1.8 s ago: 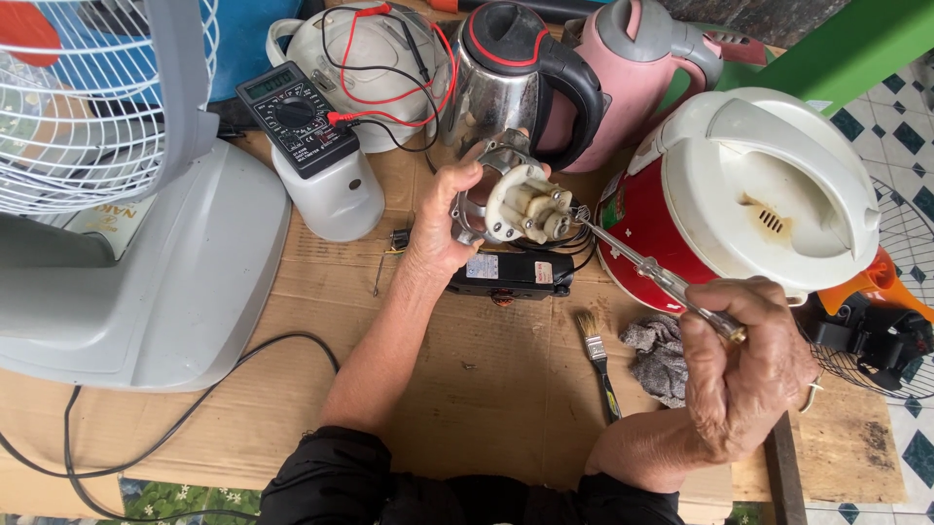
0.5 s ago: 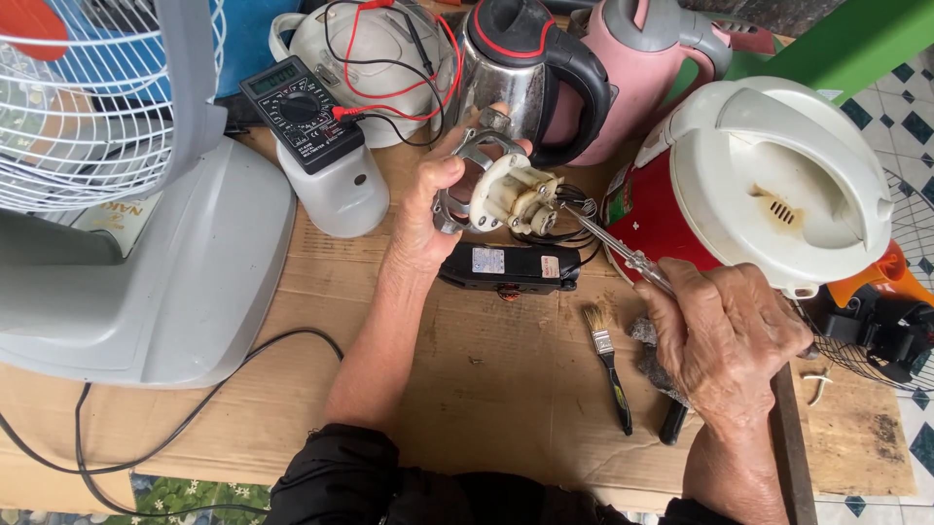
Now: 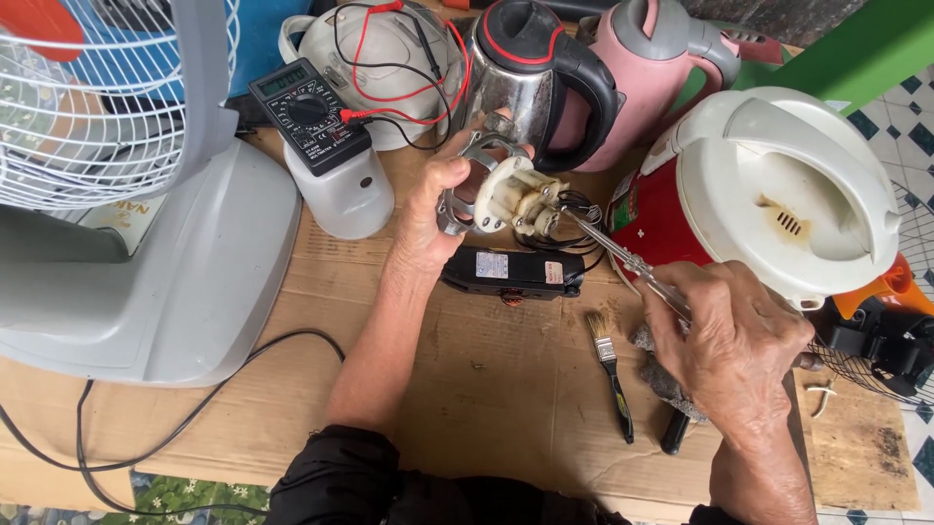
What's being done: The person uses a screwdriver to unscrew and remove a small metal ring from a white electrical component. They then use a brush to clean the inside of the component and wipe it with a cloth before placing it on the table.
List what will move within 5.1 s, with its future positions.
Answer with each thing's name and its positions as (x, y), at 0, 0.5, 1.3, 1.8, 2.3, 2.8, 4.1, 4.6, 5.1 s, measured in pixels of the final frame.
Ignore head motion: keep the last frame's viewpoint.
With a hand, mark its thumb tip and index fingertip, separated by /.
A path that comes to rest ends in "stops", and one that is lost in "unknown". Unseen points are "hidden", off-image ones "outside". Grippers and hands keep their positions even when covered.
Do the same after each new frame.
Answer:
clear-handled tester screwdriver: (636, 264) (637, 265) (640, 261) (637, 259) (637, 255) (632, 250) stops
left hand: (464, 162)/(504, 118) (457, 159)/(501, 119) (463, 158)/(501, 136) (463, 158)/(493, 124) (465, 160)/(497, 129) (460, 157)/(484, 124) (462, 159)/(486, 152) (462, 157)/(485, 144) (457, 157)/(481, 138)
right hand: (650, 271)/(673, 275) (637, 282)/(672, 277) (654, 261)/(682, 267) (620, 277)/(664, 249) (636, 268)/(672, 254) (711, 262)/(664, 264) (617, 267)/(678, 249) (630, 261)/(667, 243) (699, 262)/(674, 268)

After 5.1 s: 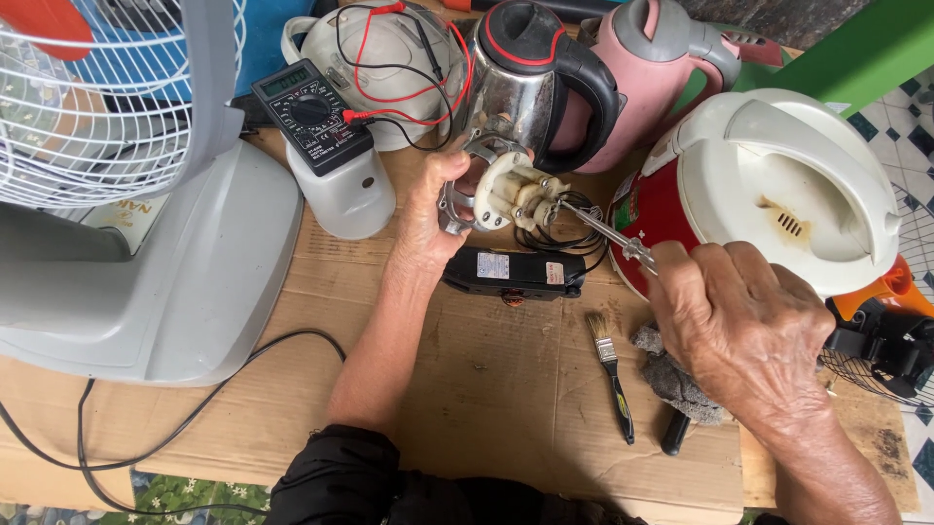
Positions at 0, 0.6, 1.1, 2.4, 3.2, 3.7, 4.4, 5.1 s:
left hand: (460, 158)/(484, 138) (459, 160)/(487, 145) (461, 157)/(490, 148) (469, 159)/(494, 149) (471, 164)/(498, 118) (469, 156)/(489, 141) (468, 167)/(504, 116) (457, 153)/(488, 147)
right hand: (701, 263)/(676, 268) (623, 262)/(671, 260) (684, 247)/(653, 252) (695, 246)/(668, 240) (643, 253)/(669, 246) (678, 249)/(658, 236) (642, 260)/(650, 249) (684, 245)/(664, 221)

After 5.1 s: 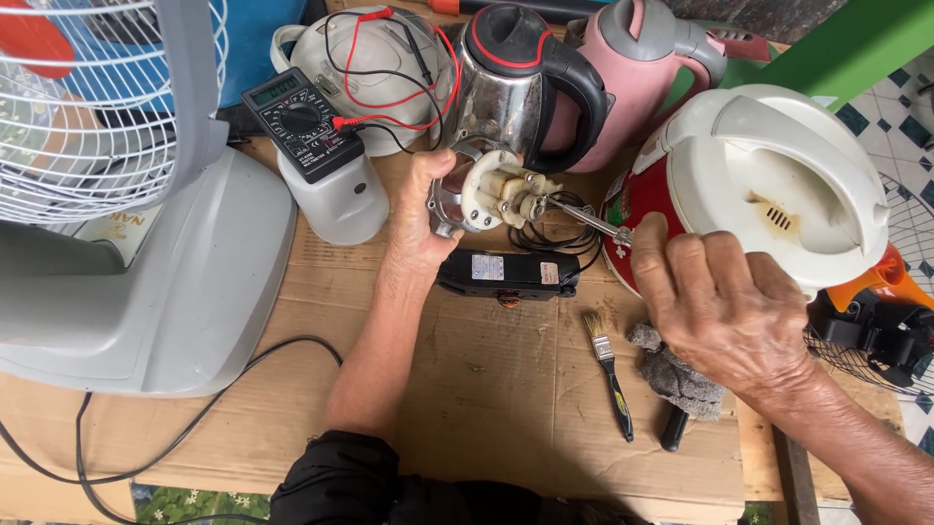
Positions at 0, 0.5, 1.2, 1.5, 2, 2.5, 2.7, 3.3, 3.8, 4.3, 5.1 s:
clear-handled tester screwdriver: (620, 235) (616, 244) (625, 235) (618, 229) (615, 234) (625, 236) (625, 235) (618, 240) (618, 228) (611, 238) (638, 215)
left hand: (448, 156)/(480, 149) (456, 167)/(486, 123) (450, 156)/(476, 153) (450, 149)/(477, 145) (446, 160)/(475, 146) (459, 167)/(496, 117) (451, 155)/(474, 158) (444, 158)/(493, 142) (431, 147)/(481, 141) (446, 159)/(488, 145) (438, 144)/(499, 127)
right hand: (675, 242)/(655, 218) (623, 248)/(649, 245) (640, 247)/(659, 223) (658, 239)/(648, 225) (659, 244)/(648, 237) (644, 238)/(637, 252) (631, 257)/(657, 227) (617, 252)/(649, 246) (629, 227)/(645, 232) (657, 244)/(637, 234) (650, 226)/(660, 223)

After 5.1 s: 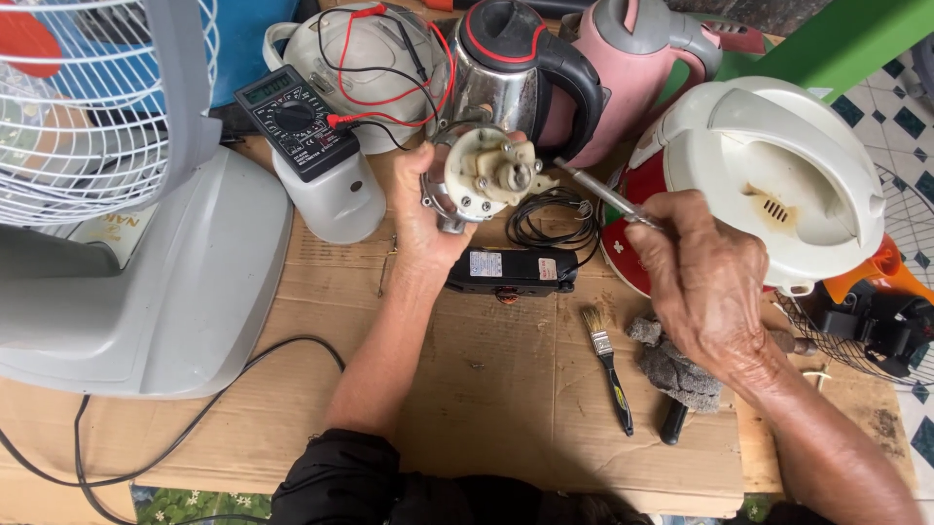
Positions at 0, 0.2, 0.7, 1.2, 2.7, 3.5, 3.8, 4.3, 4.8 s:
white plastic gearbox component with metal housing: (480, 174) (479, 160) (448, 163) (452, 207) (435, 291) (443, 297) (447, 298) stops
clear-handled tester screwdriver: (630, 211) (642, 206) (577, 319) (482, 367) (503, 368) (515, 289) (514, 289) (507, 282) (505, 280)
left hand: (429, 143)/(490, 125) (431, 132)/(489, 126) (396, 153)/(460, 127) (416, 181)/(453, 169) (391, 271)/(427, 242) (399, 273)/(437, 252) (402, 272)/(440, 251) stops
right hand: (643, 222)/(653, 220) (651, 226)/(645, 221) (559, 323)/(562, 311) (482, 365)/(471, 350) (511, 372)/(506, 348) (474, 306)/(475, 297) (477, 301)/(478, 294) (462, 305)/(471, 296) (461, 301)/(466, 292)

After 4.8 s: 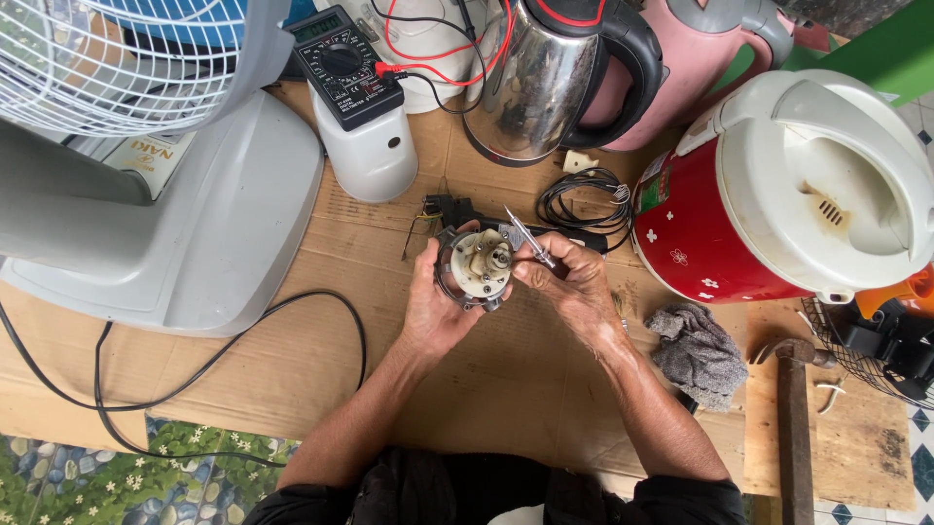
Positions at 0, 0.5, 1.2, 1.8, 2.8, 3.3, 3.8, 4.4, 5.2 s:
clear-handled tester screwdriver: (540, 252) (588, 275) (587, 296) (586, 300) (571, 299) (565, 301) (567, 297) (551, 294) (549, 291)
right hand: (493, 269)/(499, 261) (587, 282)/(579, 263) (594, 305)/(584, 286) (592, 305)/(582, 296) (598, 313)/(581, 294) (561, 323)/(582, 286) (624, 288)/(593, 285) (597, 297)/(570, 296) (595, 285)/(575, 299)

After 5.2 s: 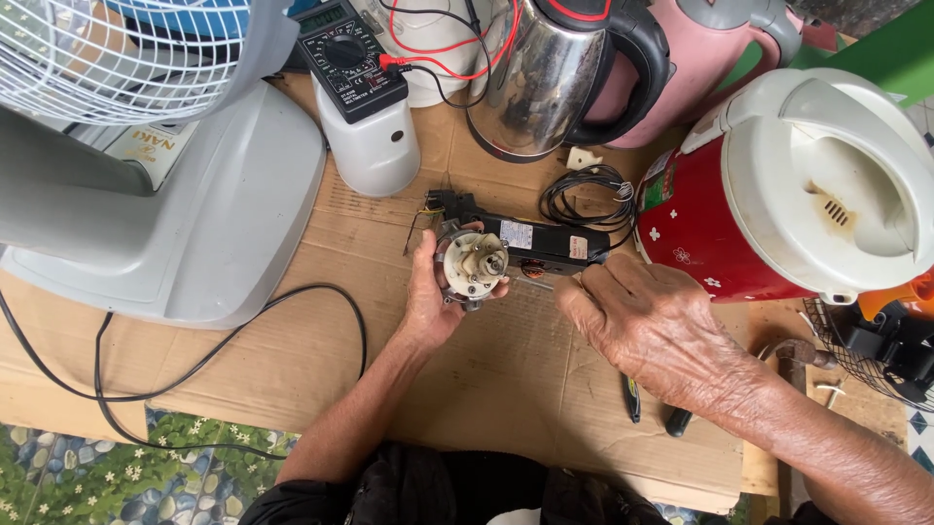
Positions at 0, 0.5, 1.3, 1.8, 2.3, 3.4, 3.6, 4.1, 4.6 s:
white plastic gearbox component with metal housing: (473, 264) (470, 262) (470, 262) (468, 259) (483, 252) (544, 190) stops
clear-handled tester screwdriver: (555, 287) (555, 284) (557, 274) (557, 271) (586, 265) (706, 240) (702, 239) (698, 244) (696, 244)
left hand: (428, 229)/(481, 231) (425, 228)/(480, 228) (425, 228)/(477, 227) (420, 228)/(472, 224) (436, 214)/(489, 213) (491, 131)/(550, 141) (487, 131)/(552, 137) (487, 133)/(545, 135) (491, 138)/(547, 137)
right hand: (601, 282)/(581, 296) (551, 298)/(573, 275) (550, 292)/(580, 261) (551, 285)/(583, 262) (587, 278)/(608, 249) (706, 251)/(749, 226) (701, 247)/(740, 226) (732, 260)/(735, 226) (786, 252)/(726, 237)

